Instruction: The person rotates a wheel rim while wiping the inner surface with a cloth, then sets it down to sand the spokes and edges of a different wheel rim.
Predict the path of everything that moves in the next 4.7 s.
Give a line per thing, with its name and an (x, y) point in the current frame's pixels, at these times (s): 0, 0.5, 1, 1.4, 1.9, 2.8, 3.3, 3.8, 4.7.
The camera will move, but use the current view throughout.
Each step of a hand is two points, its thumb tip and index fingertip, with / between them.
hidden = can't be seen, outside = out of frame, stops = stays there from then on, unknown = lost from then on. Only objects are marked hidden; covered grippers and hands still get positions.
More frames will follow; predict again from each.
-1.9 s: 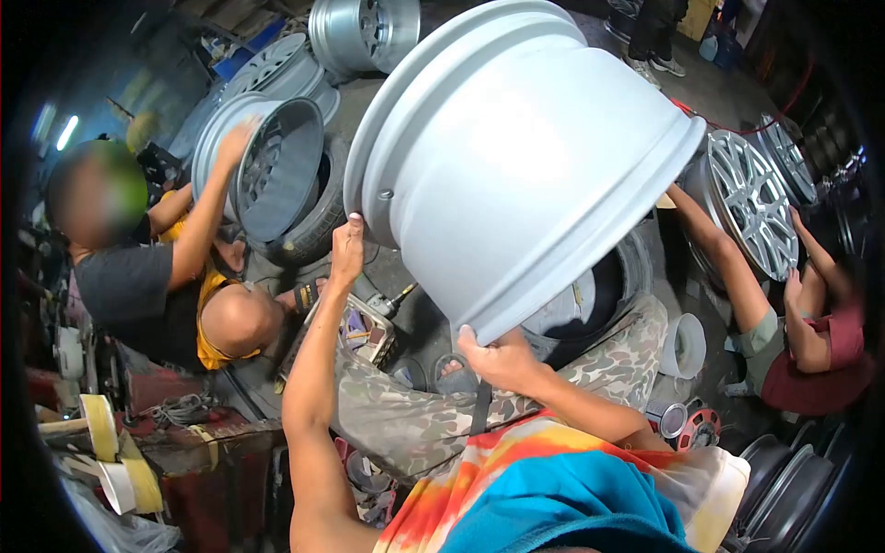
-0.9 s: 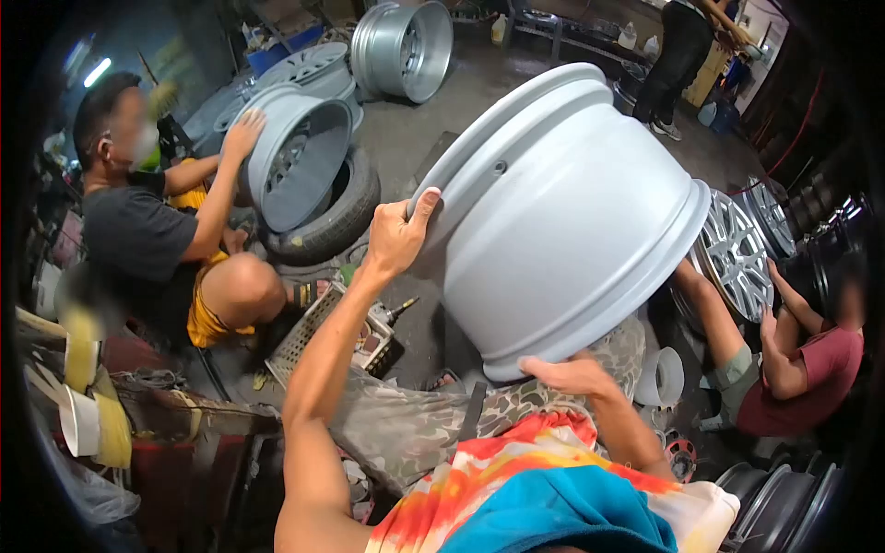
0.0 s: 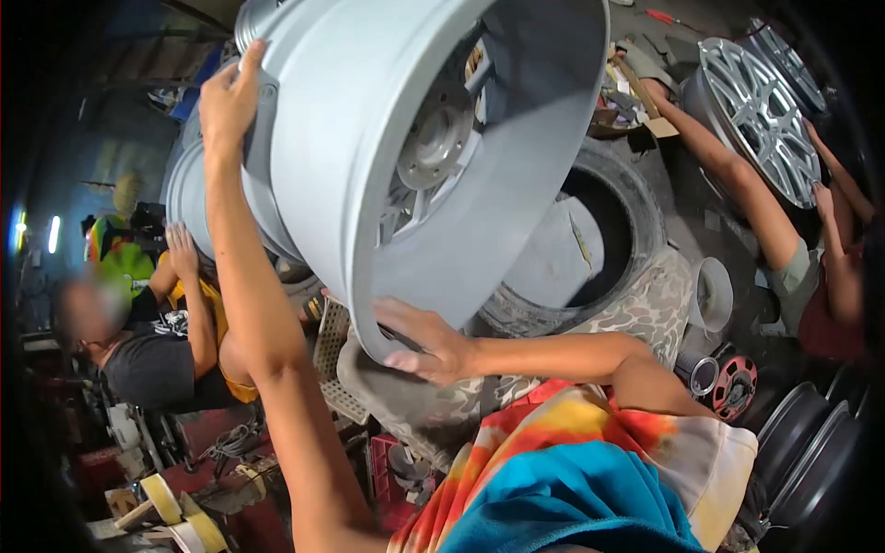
grey primed wheel rim: (436, 152) (414, 172) (421, 114) (405, 113) (409, 116) (406, 136) (413, 140) (417, 137) (423, 134)
grey sanding cloth: hidden (540, 72) (526, 84) (516, 92) (513, 70) outside (451, 13) (519, 118) (486, 77)
left hand: (263, 39)/(251, 63) (248, 57)/(248, 76) (264, 45)/(257, 79) (263, 41)/(247, 63) (255, 44)/(238, 69) (248, 58)/(237, 83) (241, 65)/(235, 89) (254, 53)/(240, 82) (272, 28)/(251, 53)
right hand: (388, 362)/(357, 305) (553, 113)/(538, 93) (422, 299)/(401, 271) (524, 122)/(513, 102) (463, 297)/(440, 271) outside (460, 9)/(444, 18) (521, 136)/(503, 121) (520, 107)/(499, 80)

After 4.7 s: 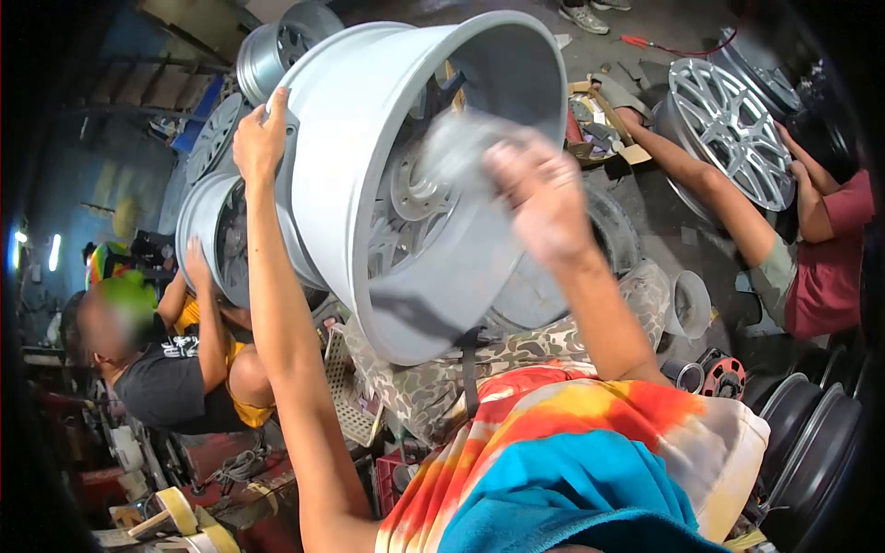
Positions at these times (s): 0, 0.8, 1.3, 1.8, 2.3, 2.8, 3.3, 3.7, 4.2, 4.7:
grey primed wheel rim: (415, 180) (406, 167) (399, 175) (399, 198) (397, 178) (396, 194) (406, 179) (420, 175) stops
grey sanding cloth: (459, 149) (533, 285) (534, 294) (537, 301) (539, 308) (542, 315) stops
left hand: (284, 87)/(264, 105) (274, 92)/(295, 97) (276, 90)/(283, 94) (286, 89)/(275, 102) (288, 76)/(295, 101) (304, 78)/(315, 73) (324, 73)/(316, 71) (516, 423)/(524, 397) (508, 345)/(491, 327) (524, 326)/(522, 329)
right hand: (485, 172)/(469, 149) (538, 283)/(539, 283) (535, 287)/(545, 276) (528, 232)/(511, 214) (607, 271)/(598, 262) (532, 258)/(528, 248) (546, 281)/(548, 281) (701, 316)/(700, 316) (640, 353)/(642, 353) (630, 360)/(634, 357)

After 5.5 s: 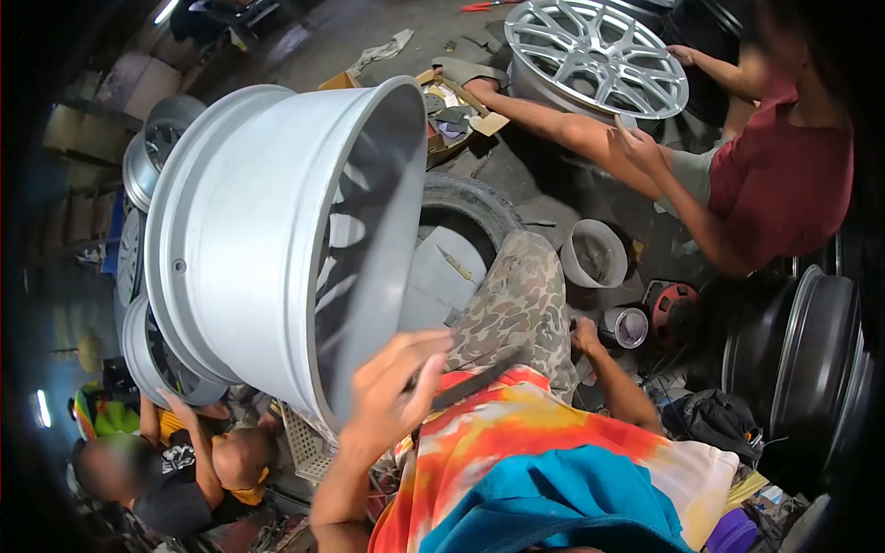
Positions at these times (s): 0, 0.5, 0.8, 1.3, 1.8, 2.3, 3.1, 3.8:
grey primed wheel rim: (283, 242) (287, 241) (280, 238) (281, 239) (286, 240) (296, 264) (301, 262) (295, 255)
purple sandpaper piece: hidden hidden hidden (584, 269) (401, 278) hidden hidden hidden
left hand: (441, 357)/(441, 340) (292, 245)/(284, 177) (241, 216)/(239, 157) (199, 217)/(205, 154) (194, 225)/(199, 181) (183, 280)/(171, 217) (175, 287)/(164, 228) (181, 280)/(175, 216)
right hand: (567, 328)/(568, 323) (568, 320)/(571, 307) (567, 310)/(575, 300) (579, 271)/(577, 271) (398, 279)/(397, 272) (338, 269)/(332, 268) (328, 263)/(320, 262) (306, 318)/(300, 316)

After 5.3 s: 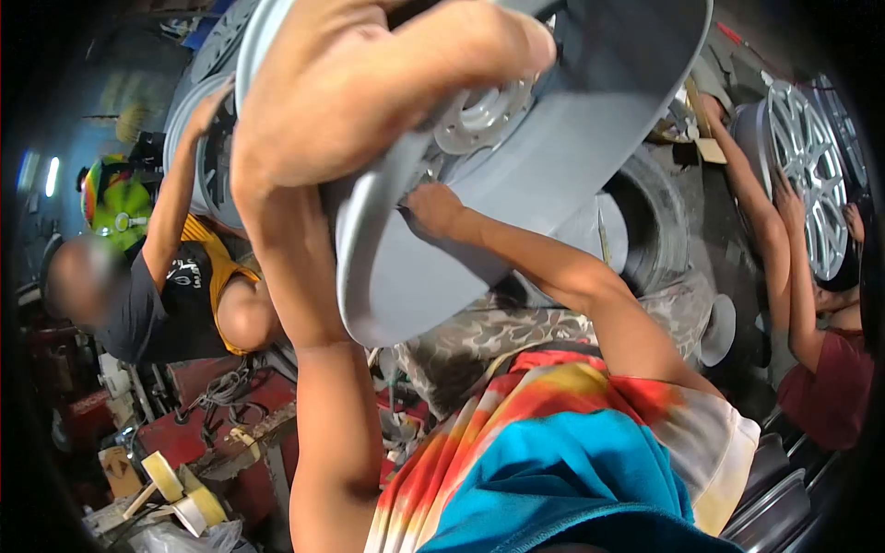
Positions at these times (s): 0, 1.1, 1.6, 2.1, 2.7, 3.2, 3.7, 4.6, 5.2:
grey primed wheel rim: (477, 131) (465, 58) (526, 54) (488, 34) (407, 21) (409, 28) (400, 20) (368, 55) outside
purple sandpaper piece: (407, 207) hidden hidden (582, 59) hidden hidden hidden hidden (554, 69)
left hand: (549, 96)/outside (491, 54)/outside (540, 92)/outside (491, 62)/outside (520, 36)/outside (519, 46)/outside (492, 75)/outside outside (479, 20)/outside
right hand: (413, 211)/(413, 206) (315, 137)/(298, 124) outside (589, 33)/(589, 31) (545, 129)/(532, 107) (562, 109)/(547, 93) (446, 219)/(435, 202) (532, 125)/(527, 118) (554, 93)/(557, 86)

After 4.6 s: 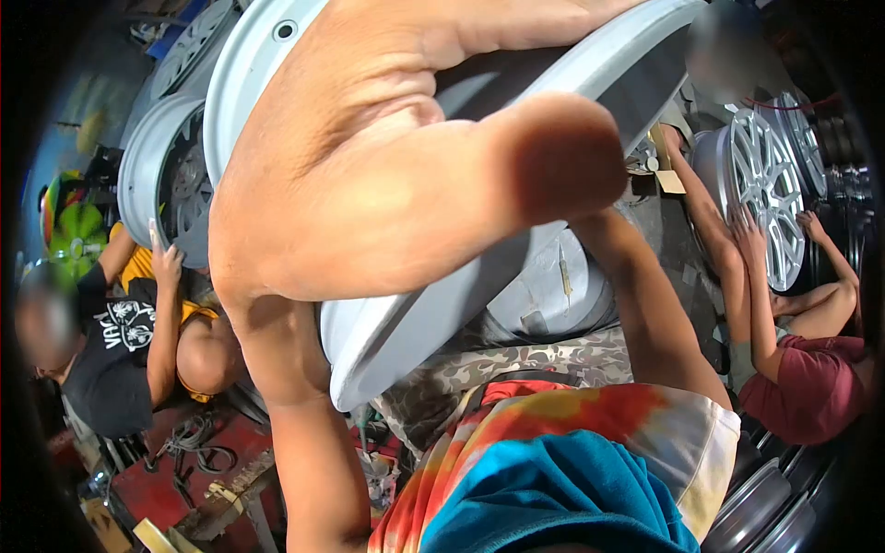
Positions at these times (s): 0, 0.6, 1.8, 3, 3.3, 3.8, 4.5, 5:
grey primed wheel rim: (436, 173) (610, 123) (409, 180) (416, 180) (401, 165) (455, 169) (469, 230) (467, 242)
left hand: (630, 205)/(644, 56) (629, 225)/(641, 23) (543, 162)/(584, 8) (564, 194)/(618, 42) (577, 219)/(661, 71) (581, 247)/(666, 82) (585, 224)/(627, 58) (595, 216)/(640, 59)
right hand: (497, 163)/(492, 155) (523, 132)/(527, 124) (421, 237)/(416, 233) (435, 216)/(435, 216) (322, 267)/(306, 262) (494, 75)/(480, 62) (529, 145)/(518, 126) (363, 331)/(344, 328)

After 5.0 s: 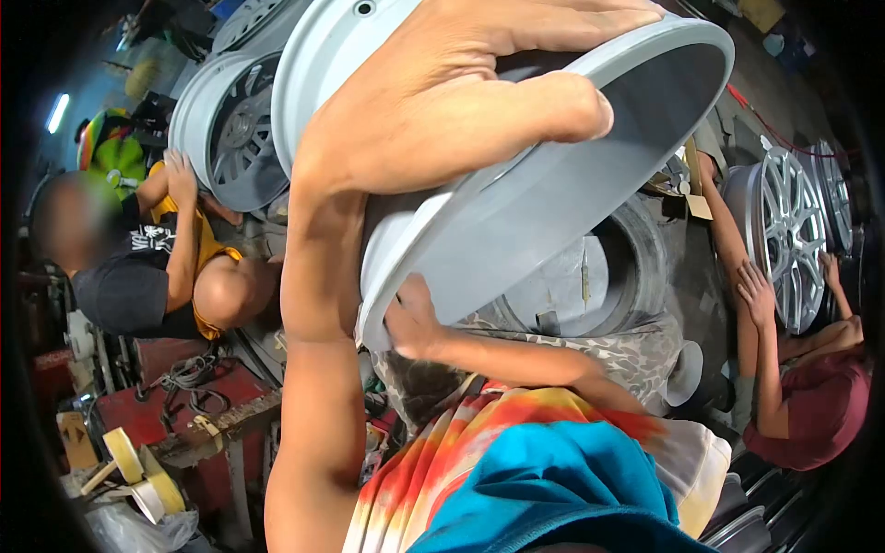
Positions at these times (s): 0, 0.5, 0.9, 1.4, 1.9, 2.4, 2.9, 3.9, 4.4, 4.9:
grey primed wheel rim: (491, 145) (466, 182) (505, 208) (538, 208) (570, 214) (589, 219) (596, 225) (602, 217) (563, 203) (584, 218)
purple sandpaper piece: hidden (550, 192) (645, 99) (482, 182) (659, 152) (427, 307) (687, 165) (720, 30) (736, 95) (648, 116)
left hand: (589, 127)/(628, 31) (587, 103)/(644, 36) (608, 111)/(663, 60) (649, 59)/(669, 29) (654, 108)/(670, 44) (682, 107)/(693, 56) (673, 99)/(702, 45) (661, 65)/(686, 33) outside outside/(667, 6)
right hand: (385, 272)/(367, 268) (553, 197)/(543, 176) (643, 105)/(601, 76) (473, 223)/(449, 203) (652, 182)/(643, 157) (443, 315)/(438, 295) (707, 163)/(701, 146) (703, 77)/(733, 52) (740, 95)/(743, 84) (680, 134)/(673, 92)

